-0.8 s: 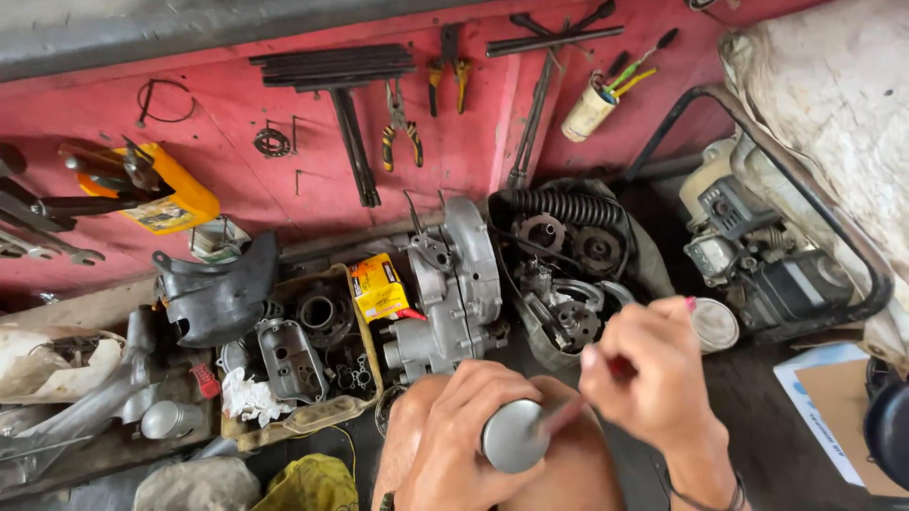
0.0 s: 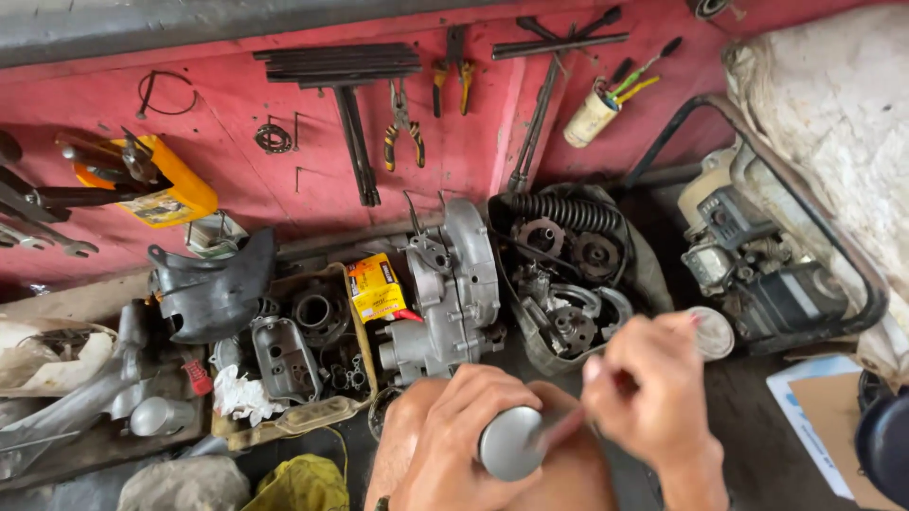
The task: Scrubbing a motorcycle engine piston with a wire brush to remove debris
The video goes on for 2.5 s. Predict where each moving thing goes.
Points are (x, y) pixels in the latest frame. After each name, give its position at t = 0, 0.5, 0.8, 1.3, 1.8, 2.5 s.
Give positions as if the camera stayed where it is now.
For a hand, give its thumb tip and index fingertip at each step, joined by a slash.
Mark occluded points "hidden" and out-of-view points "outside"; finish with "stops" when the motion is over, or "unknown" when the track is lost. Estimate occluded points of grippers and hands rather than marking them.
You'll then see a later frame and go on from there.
red-handled brush: (604, 395) (607, 391) (593, 414) (589, 415) (586, 418) (594, 399)
left hand: (553, 456)/(534, 407) (556, 445)/(542, 401) (573, 445)/(545, 410) (565, 445)/(540, 401) (561, 451)/(539, 404) (546, 456)/(535, 403)
right hand: (590, 360)/(618, 384) (594, 355)/(619, 378) (569, 387)/(599, 405) (568, 388)/(599, 405) (567, 391)/(596, 405) (583, 364)/(606, 387)

